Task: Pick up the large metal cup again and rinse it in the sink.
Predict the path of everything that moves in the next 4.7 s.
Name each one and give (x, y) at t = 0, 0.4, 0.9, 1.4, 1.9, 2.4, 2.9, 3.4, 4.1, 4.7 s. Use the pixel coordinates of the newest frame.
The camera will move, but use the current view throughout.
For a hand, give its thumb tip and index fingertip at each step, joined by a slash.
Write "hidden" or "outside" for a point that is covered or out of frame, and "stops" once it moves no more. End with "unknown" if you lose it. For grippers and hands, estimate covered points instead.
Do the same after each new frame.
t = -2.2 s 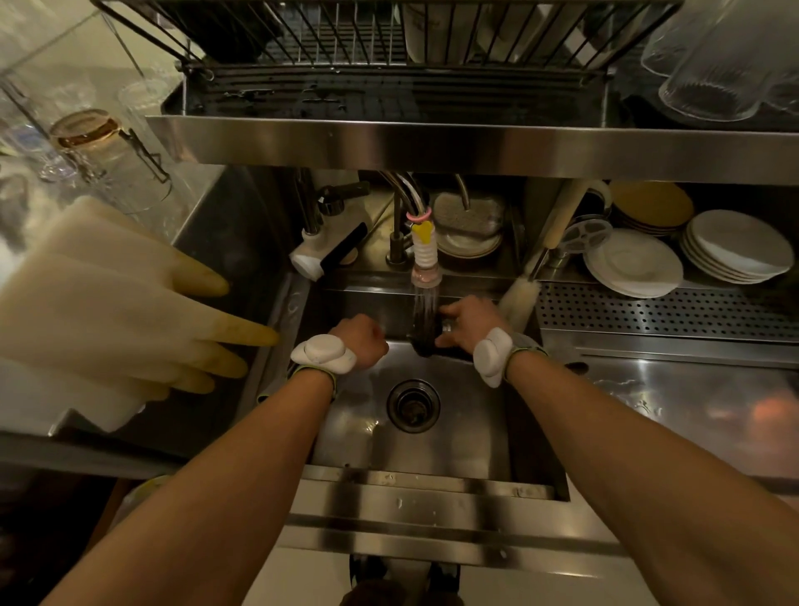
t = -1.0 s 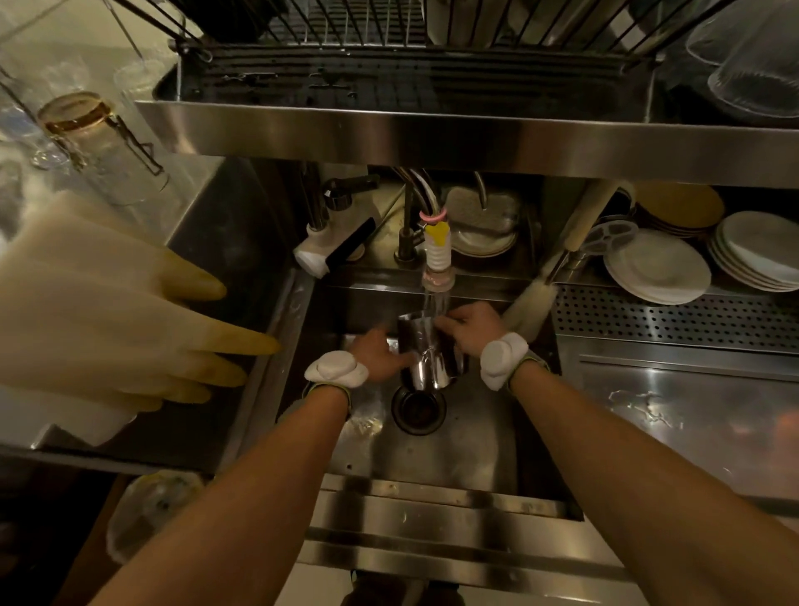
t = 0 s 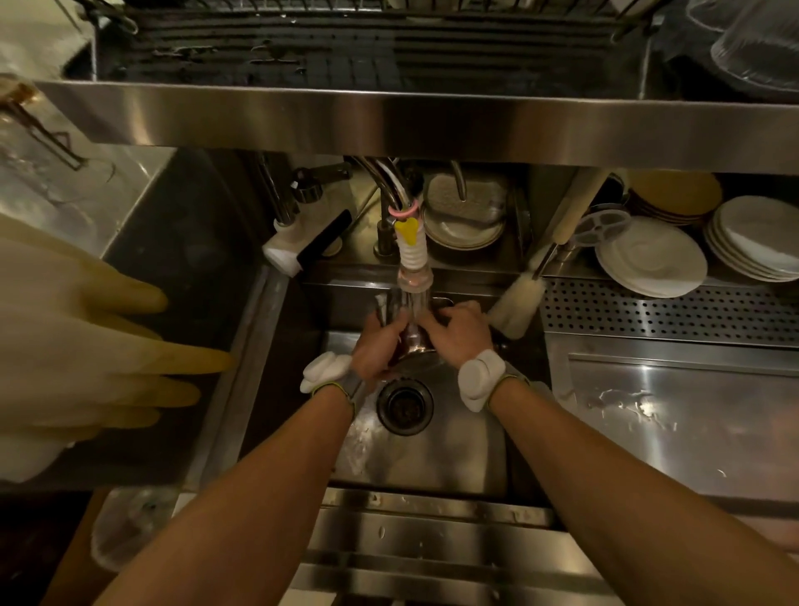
large stainless steel cup with handle: (413, 329) (413, 336) (415, 332) (420, 337) (417, 335) (412, 344) (418, 349) (420, 349) (421, 327) (408, 321)
left hand: (410, 301)/(391, 310) (406, 307)/(412, 326) (386, 319)/(389, 308) (375, 318)/(388, 327) (393, 319)/(391, 312) (399, 305)/(419, 314) (407, 322)/(417, 305) (405, 308)/(405, 298) (383, 292)/(400, 322) (369, 291)/(387, 322)
right hand: (412, 311)/(426, 329) (404, 337)/(436, 316) (404, 323)/(424, 313) (408, 323)/(421, 322) (423, 306)/(429, 327) (428, 321)/(441, 317) (417, 311)/(424, 323) (426, 320)/(418, 330) (446, 290)/(435, 304) (438, 282)/(415, 314)

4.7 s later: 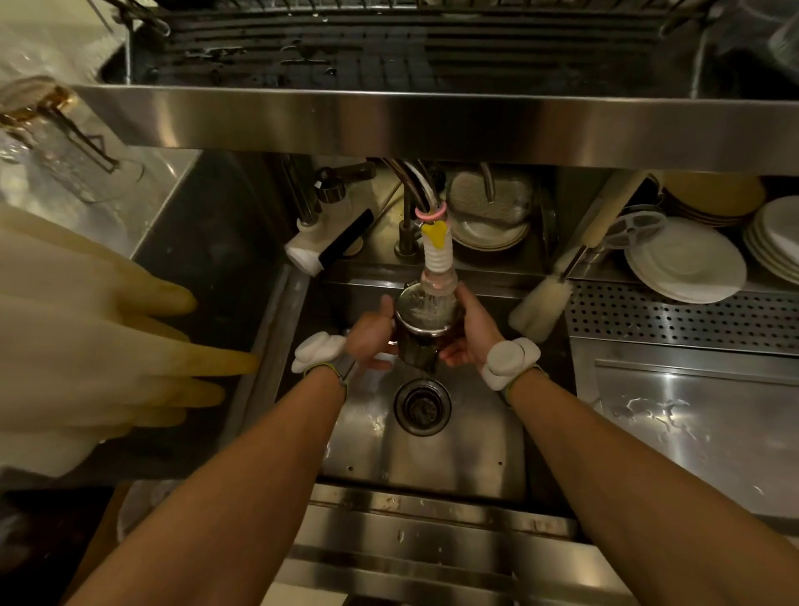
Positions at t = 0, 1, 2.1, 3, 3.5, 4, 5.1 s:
large stainless steel cup with handle: (427, 322) (442, 329) (419, 345) (445, 345) (439, 334) (442, 331) (431, 324)
left hand: (388, 292)/(405, 323) (408, 308)/(423, 321) (396, 293)/(394, 323) (426, 314)/(430, 334) (428, 305)/(423, 329) (436, 300)/(429, 326) (396, 357)/(383, 318)
right hand: (458, 284)/(434, 315) (468, 293)/(452, 310) (401, 341)/(406, 326) (419, 343)/(452, 324) (436, 314)/(442, 323) (447, 301)/(432, 320) (404, 354)/(443, 301)

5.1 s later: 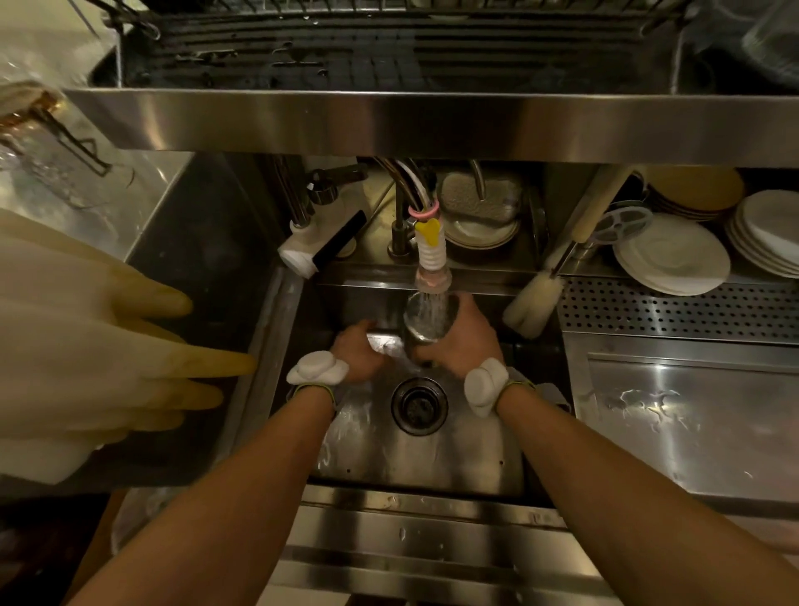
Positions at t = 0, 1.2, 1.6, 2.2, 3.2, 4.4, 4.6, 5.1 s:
large stainless steel cup with handle: (432, 322) (433, 328) (437, 318) (441, 318) (436, 346) (444, 377) (451, 365) (446, 371)
left hand: (398, 356)/(383, 318) (437, 361)/(424, 296) (381, 233)/(347, 193) (375, 204)/(351, 164) (381, 278)/(358, 242) (447, 419)/(441, 334) (451, 412)/(438, 339) (407, 400)/(392, 339)
right hand: (406, 353)/(443, 299) (414, 376)/(444, 303) (422, 360)/(453, 301) (424, 364)/(455, 299) (438, 390)/(455, 328) (448, 412)/(433, 341) (450, 407)/(447, 319) (445, 398)/(458, 325)

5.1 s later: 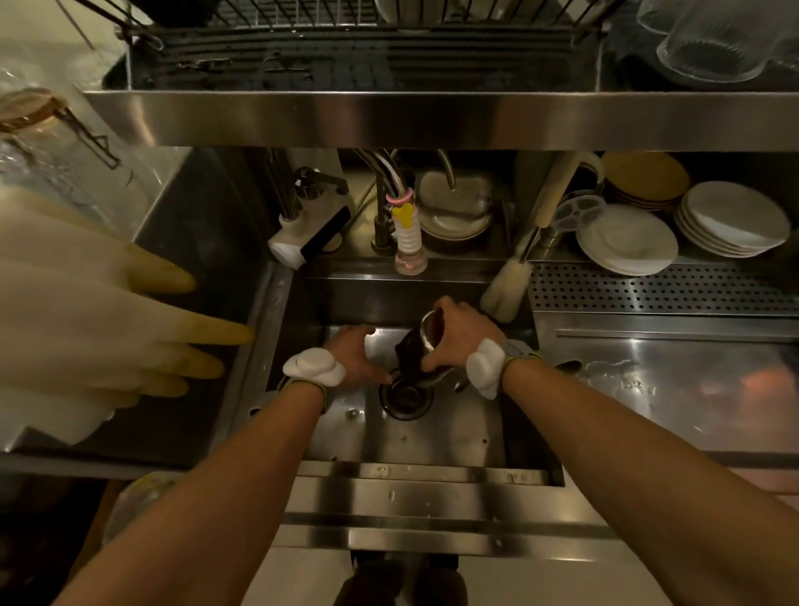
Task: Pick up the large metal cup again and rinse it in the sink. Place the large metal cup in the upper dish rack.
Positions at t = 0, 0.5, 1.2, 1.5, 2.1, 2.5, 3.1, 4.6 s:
large stainless steel cup with handle: (423, 349) (423, 310) (426, 351) (432, 353) (422, 355) (398, 375) (397, 346) (372, 339)
left hand: (389, 377)/(374, 324) (380, 361)/(361, 335) (394, 375)/(381, 357) (397, 376)/(385, 358) (442, 340)/(421, 343) (424, 373)/(392, 347) (403, 364)/(378, 322) (413, 333)/(377, 306)
right hand: (423, 372)/(433, 307) (411, 340)/(429, 270) (417, 378)/(436, 314) (420, 383)/(437, 324) (404, 383)/(437, 322) (412, 372)/(409, 348) (447, 355)/(433, 349) (388, 366)/(395, 325)

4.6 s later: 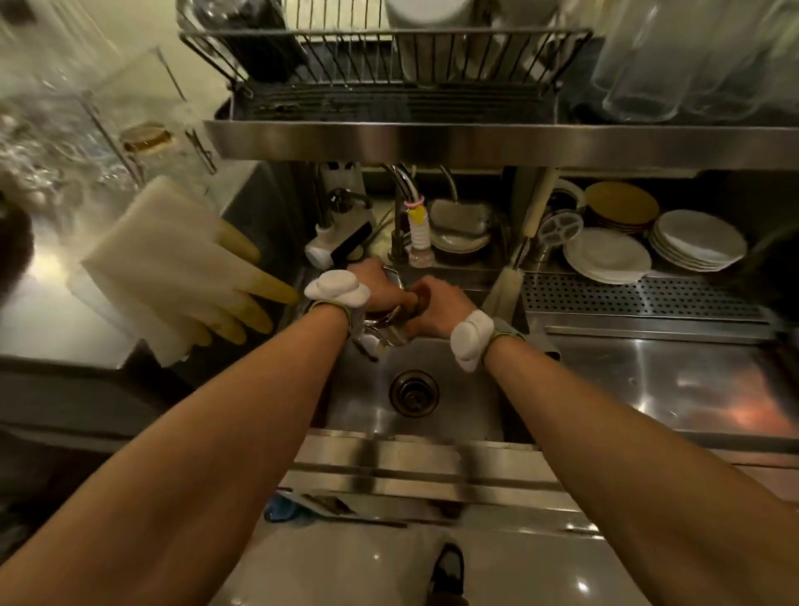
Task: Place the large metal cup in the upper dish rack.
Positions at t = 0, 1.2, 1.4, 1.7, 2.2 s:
large stainless steel cup with handle: (392, 312) outside outside outside outside
left hand: (424, 303)/(396, 289) outside outside outside outside
right hand: (404, 332)/(410, 304) outside outside (337, 4)/outside (318, 7)/outside

